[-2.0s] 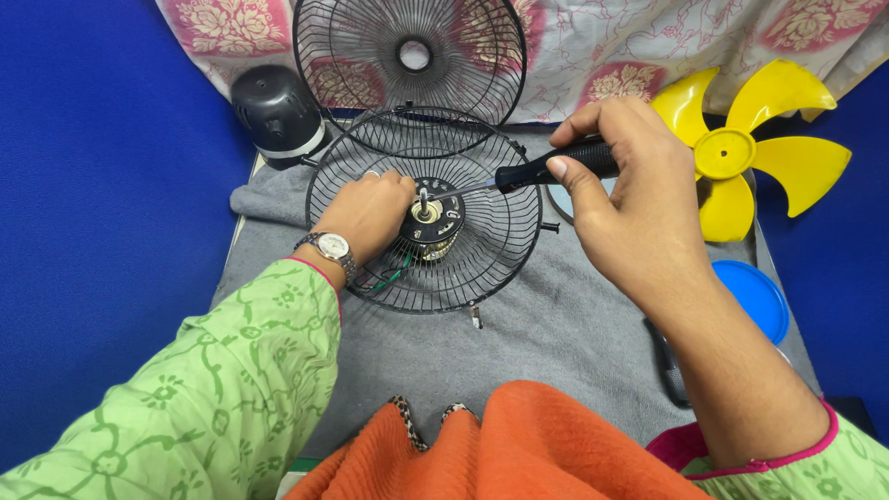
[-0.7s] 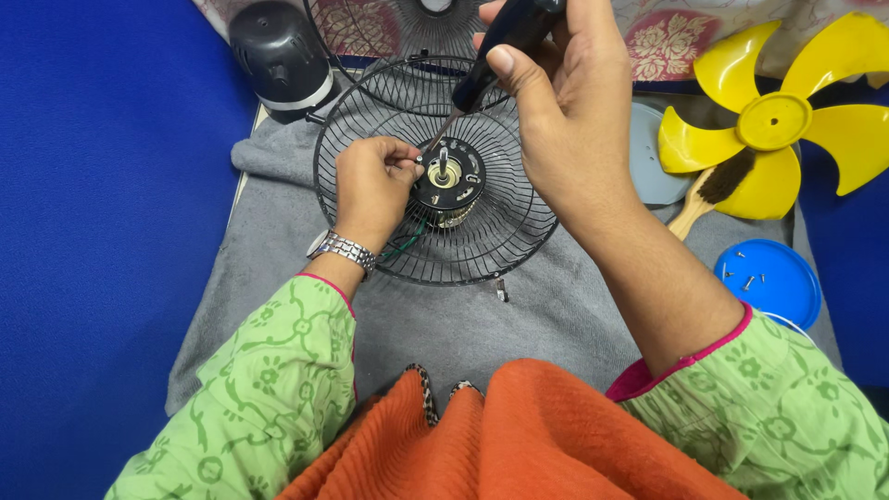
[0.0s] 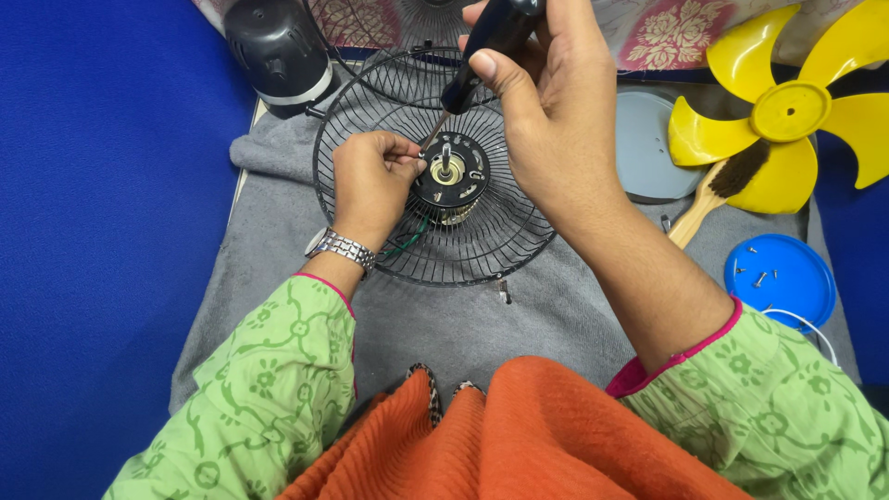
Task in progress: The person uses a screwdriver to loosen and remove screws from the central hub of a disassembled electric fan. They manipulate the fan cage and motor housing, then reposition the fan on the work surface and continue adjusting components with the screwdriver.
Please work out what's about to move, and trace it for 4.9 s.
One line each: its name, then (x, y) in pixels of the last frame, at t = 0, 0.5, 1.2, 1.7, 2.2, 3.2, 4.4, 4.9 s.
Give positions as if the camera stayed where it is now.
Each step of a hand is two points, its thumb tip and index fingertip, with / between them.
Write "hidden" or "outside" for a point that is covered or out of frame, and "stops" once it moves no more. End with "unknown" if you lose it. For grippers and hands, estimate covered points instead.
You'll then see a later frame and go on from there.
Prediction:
black-handled screwdriver: (468, 79) (464, 78) (462, 77) (458, 78) (440, 70) (414, 74) (412, 90) (422, 100)
right hand: (478, 53)/outside (471, 53)/outside (465, 50)/outside (463, 56)/outside (416, 57)/outside (427, 69)/(394, 26) (404, 103)/(384, 57) (434, 99)/(402, 61)

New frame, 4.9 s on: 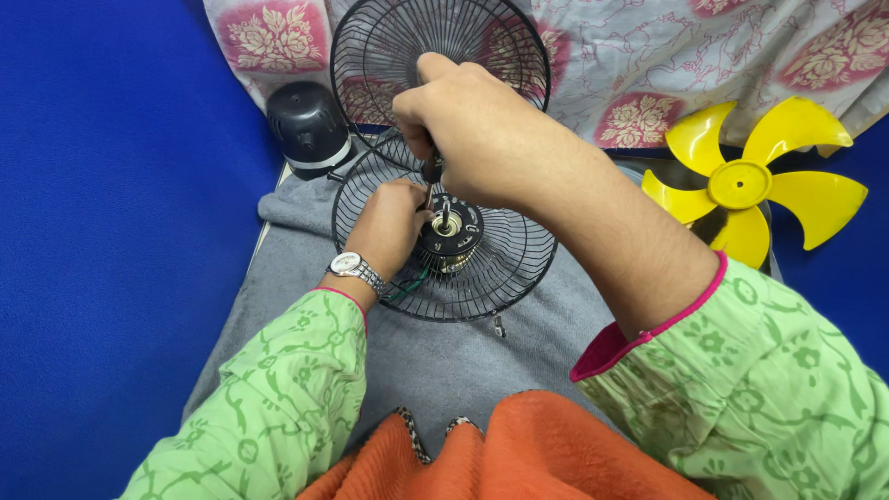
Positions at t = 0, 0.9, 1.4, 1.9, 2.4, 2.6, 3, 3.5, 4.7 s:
black-handled screwdriver: (432, 160) (428, 162) (435, 162) (437, 160) (442, 163) (432, 163) (446, 172) (423, 148) (436, 158)
right hand: (441, 159)/(417, 130) (401, 113)/(427, 87) (405, 117)/(442, 97) (410, 124)/(446, 104) (410, 133)/(454, 104) (425, 156)/(434, 132) (431, 122)/(466, 113) (418, 152)/(432, 106) (445, 154)/(427, 119)

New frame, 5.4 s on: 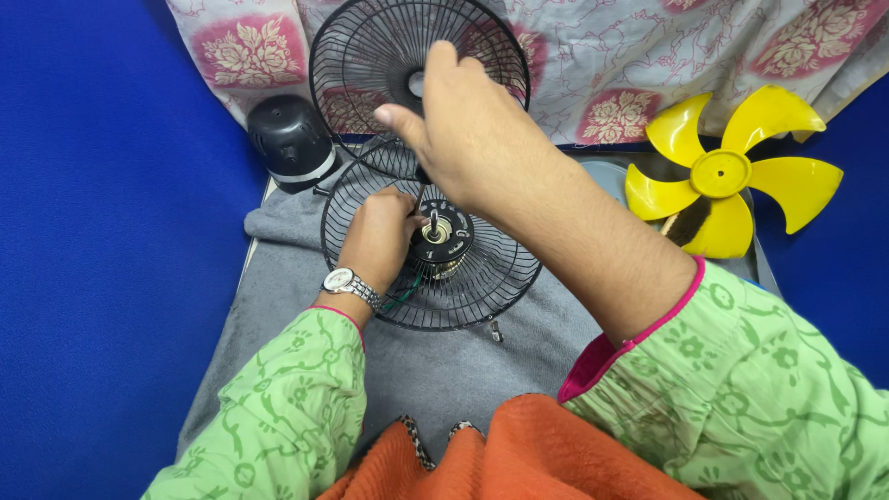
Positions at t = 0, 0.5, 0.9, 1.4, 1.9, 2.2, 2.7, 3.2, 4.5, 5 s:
black-handled screwdriver: (422, 172) (405, 154) (414, 164) (426, 169) (426, 176) (421, 170) (426, 173) (425, 168) (428, 163) (418, 171)
right hand: (398, 132)/(431, 85) (394, 160)/(395, 113) (397, 150)/(398, 128) (405, 125)/(433, 96) (403, 149)/(431, 103) (428, 177)/(412, 149) (424, 158)/(410, 132) (423, 169)/(421, 139) (423, 154)/(434, 115) (418, 171)/(405, 143)

